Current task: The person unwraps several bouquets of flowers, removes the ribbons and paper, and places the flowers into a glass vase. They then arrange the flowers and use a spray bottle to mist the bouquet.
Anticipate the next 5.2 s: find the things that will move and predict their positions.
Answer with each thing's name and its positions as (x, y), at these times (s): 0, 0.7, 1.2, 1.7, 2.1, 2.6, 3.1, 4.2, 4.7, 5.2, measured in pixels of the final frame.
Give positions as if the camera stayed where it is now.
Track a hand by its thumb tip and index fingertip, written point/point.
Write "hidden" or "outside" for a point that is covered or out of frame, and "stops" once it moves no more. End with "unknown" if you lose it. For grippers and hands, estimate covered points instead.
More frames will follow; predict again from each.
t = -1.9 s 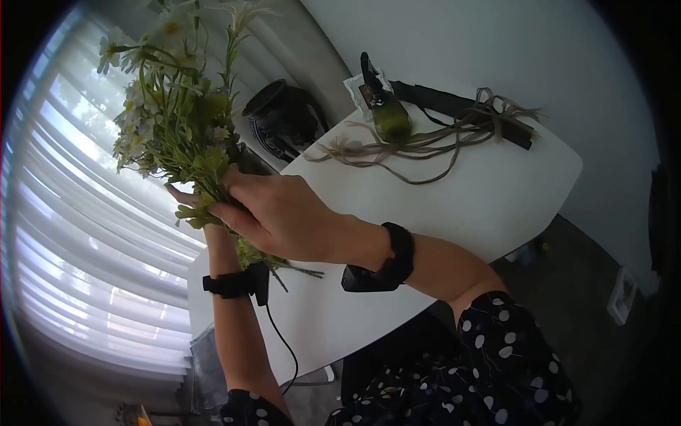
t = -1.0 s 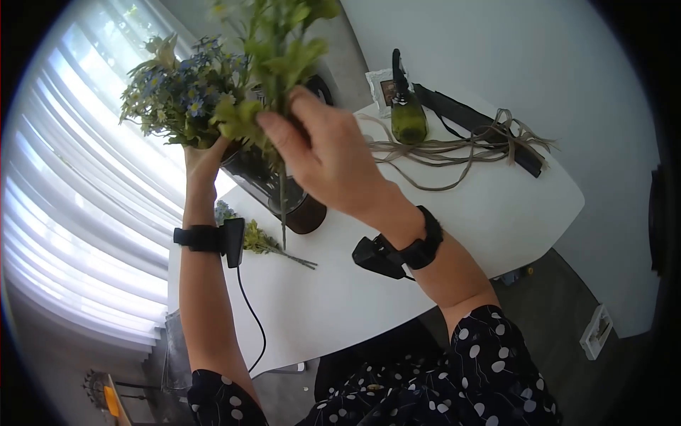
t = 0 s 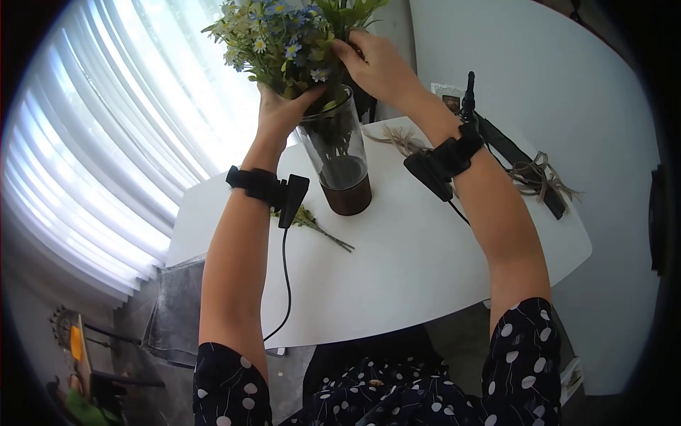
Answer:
white daisy sprig: (349, 19) (374, 27) (349, 21) (340, 32) (343, 37) hidden hidden hidden hidden hidden
blue daisy sprig: (306, 218) (306, 218) (306, 218) (306, 218) (306, 218) (306, 218) (257, 204) (399, 139) (480, 64) (492, 14)
bouquet of daisies and lilies: (279, 45) (282, 48) (276, 42) (278, 49) (298, 57) (298, 57) (298, 57) (298, 57) (296, 42) (295, 40)
left hand: (321, 88)/(293, 71) (321, 89)/(279, 77) (322, 87)/(275, 78) (320, 89)/(277, 79) (305, 128)/(252, 109) (278, 217)/(284, 216) (283, 216)/(296, 217) (311, 208)/(266, 171) (340, 101)/(261, 54) (327, 81)/(263, 61)
right hand: (331, 43)/(346, 54) (357, 66)/(360, 67) (337, 71)/(335, 64) (344, 97)/(342, 90) (370, 102)/(374, 95) (325, 239)/(335, 230) (314, 245)/(321, 243) (329, 187)/(329, 176) (420, 110)/(412, 106) (448, 26)/(432, 26)

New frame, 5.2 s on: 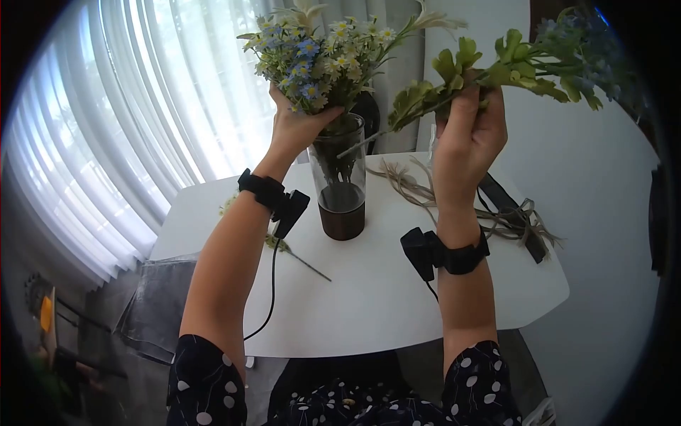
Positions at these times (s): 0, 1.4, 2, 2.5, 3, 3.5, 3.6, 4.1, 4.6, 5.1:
blue daisy sprig: (500, 77) (375, 56) (375, 71) (386, 64) (386, 64) (386, 64) (386, 64) (386, 64) (386, 64) hidden
white daisy sprig: (275, 241) (275, 241) (275, 241) (275, 241) (220, 237) (216, 216) (211, 219) (231, 190) (424, 114) (435, 89)
bouquet of daisies and lilies: (317, 66) (305, 67) (312, 73) (326, 78) (326, 78) (326, 78) (326, 78) (326, 78) (326, 78) (323, 72)
left hand: (339, 110)/(283, 79) (337, 112)/(273, 83) (336, 116)/(273, 87) (292, 203)/(278, 193) (274, 230)/(282, 235) (277, 228)/(285, 236) (271, 226)/(281, 229) (297, 248)/(295, 240) (347, 163)/(280, 126) (355, 119)/(313, 97)
right hand: (460, 83)/(446, 80) (356, 99)/(363, 104) (353, 128)/(353, 123) (345, 198)/(348, 197) (308, 272)/(318, 268) (308, 256)/(315, 256) (307, 260)/(313, 260) (299, 246)/(303, 216) (416, 129)/(400, 132) (367, 127)/(363, 130)

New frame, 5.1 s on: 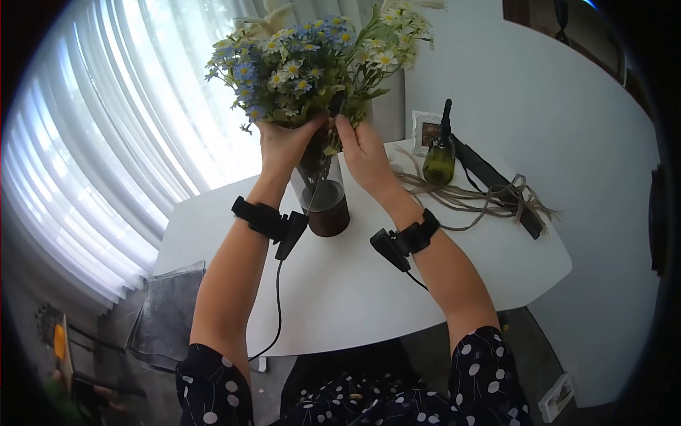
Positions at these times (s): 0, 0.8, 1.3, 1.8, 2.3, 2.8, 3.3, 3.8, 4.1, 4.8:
white daisy sprig: (367, 75) (349, 66) (393, 63) (306, 20) (279, 19) (292, 45) (300, 53) (300, 53) (309, 58) (322, 58)
bouquet of daisies and lilies: (289, 75) (271, 78) (271, 73) (267, 78) (265, 80) (269, 78) (272, 76) (275, 71) (278, 73) (283, 73)
glass vase with brown base: (322, 186) (322, 186) (322, 186) (322, 186) (322, 186) (322, 186) (322, 186) (322, 186) (322, 186) (307, 179)
left hand: (325, 116)/(285, 100) (305, 127)/(277, 105) (297, 119)/(275, 101) (296, 119)/(271, 102) (294, 118)/(276, 104) (295, 117)/(271, 102) (295, 116)/(271, 102) (296, 116)/(268, 104) (296, 118)/(275, 105) (310, 194)/(281, 177)
right hand: (335, 122)/(334, 125) (336, 104)/(332, 97) (364, 110)/(357, 110) (288, 43)/(293, 49) (260, 40)/(280, 48) (282, 94)/(291, 74) (300, 106)/(305, 88) (299, 112)/(303, 97) (304, 124)/(309, 106) (334, 179)/(336, 161)

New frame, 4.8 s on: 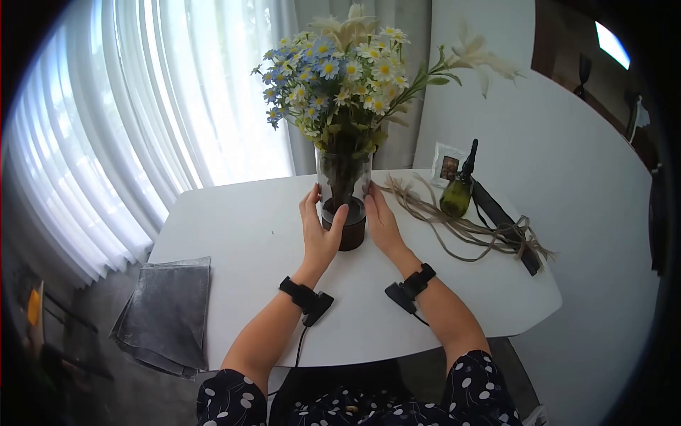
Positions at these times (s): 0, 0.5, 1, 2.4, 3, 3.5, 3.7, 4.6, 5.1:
bouquet of daisies and lilies: (340, 85) (325, 93) (331, 94) (318, 94) (314, 82) (319, 89) stops
glass vase with brown base: (344, 194) (331, 207) (332, 202) (333, 208) (338, 204) stops
left hand: (346, 209)/(316, 187) (306, 201)/(308, 197) (315, 216)/(308, 202) (300, 214)/(313, 208) (298, 213)/(302, 206) (295, 215)/(299, 209) stops
right hand: (368, 199)/(370, 181) (354, 223)/(365, 197) (347, 229)/(362, 200) (344, 233)/(362, 205) (352, 226)/(368, 207) (460, 164)/(450, 164) (480, 163)/(457, 158) (461, 160)/(449, 156) (454, 160)/(442, 161)

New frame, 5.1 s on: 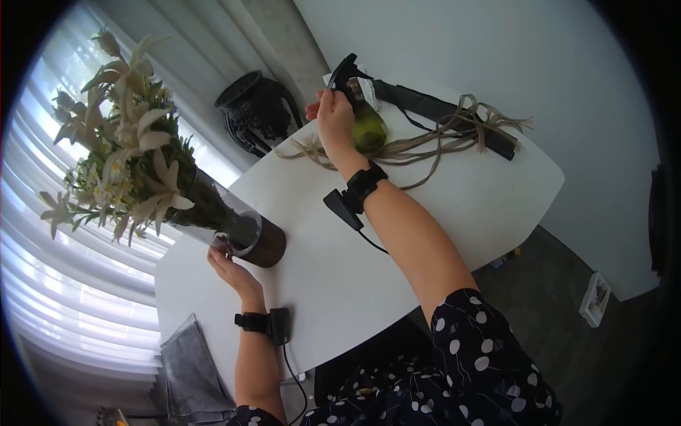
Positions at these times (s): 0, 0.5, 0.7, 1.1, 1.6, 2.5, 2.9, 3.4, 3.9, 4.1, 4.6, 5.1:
green spray bottle with black trigger: (363, 117) (363, 117) (358, 114) (346, 119) (327, 150) (297, 190) (295, 195) (296, 190) (296, 191) (302, 188) (297, 195) (254, 297)
left hand: (210, 252)/(219, 241) (209, 251)/(214, 242) (204, 264)/(202, 258) (278, 153)/(257, 134) (292, 131)/(279, 148) (259, 177)/(262, 180) (253, 176)/(260, 179) (249, 165)/(254, 164) (253, 171)/(259, 170) (258, 167)/(264, 163) (247, 178)/(251, 174) (204, 297)/(212, 298)
right hand: (326, 90)/(316, 99) (325, 90)/(316, 101) (316, 90)/(309, 101) (294, 107)/(293, 122) (273, 169)/(278, 161) (350, 176)/(350, 143) (314, 184)/(314, 152) (368, 133)/(326, 131) (336, 175)/(341, 187) (334, 179)/(337, 166) (321, 202)/(339, 161) (254, 328)/(239, 288)

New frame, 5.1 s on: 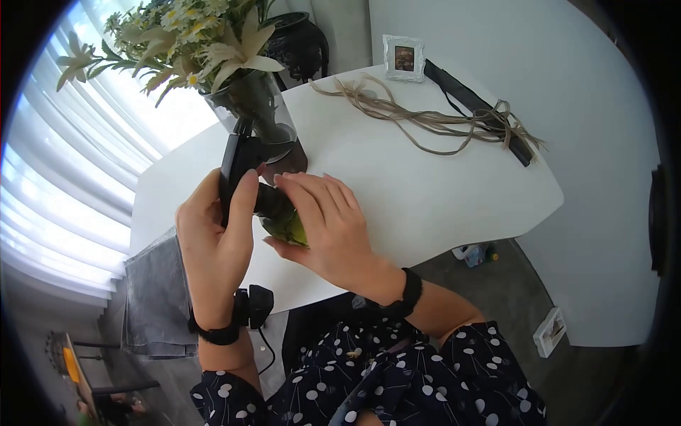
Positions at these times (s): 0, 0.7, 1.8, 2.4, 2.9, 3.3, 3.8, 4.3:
bouquet of daisies and lilies: (202, 37) (202, 37) (202, 37) (202, 37) (202, 37) (214, 11) (188, 6) (188, 6)
glass vase with brown base: (264, 126) (264, 126) (264, 126) (264, 126) (264, 126) (256, 131) (250, 123) (250, 123)
green spray bottle with black trigger: (273, 208) (311, 204) (305, 41) (278, 56) (286, 85) (292, 83) (276, 81) (256, 93)
left hand: (249, 175)/(248, 184) (324, 269)/(301, 202) (286, 148)/(322, 125) (263, 134)/(328, 134) (233, 115)/(185, 96) (263, 109)/(209, 90) (206, 103)/(166, 88) (304, 195)/(262, 96)
right hand: (277, 237)/(287, 179) (308, 240)/(305, 172) unknown

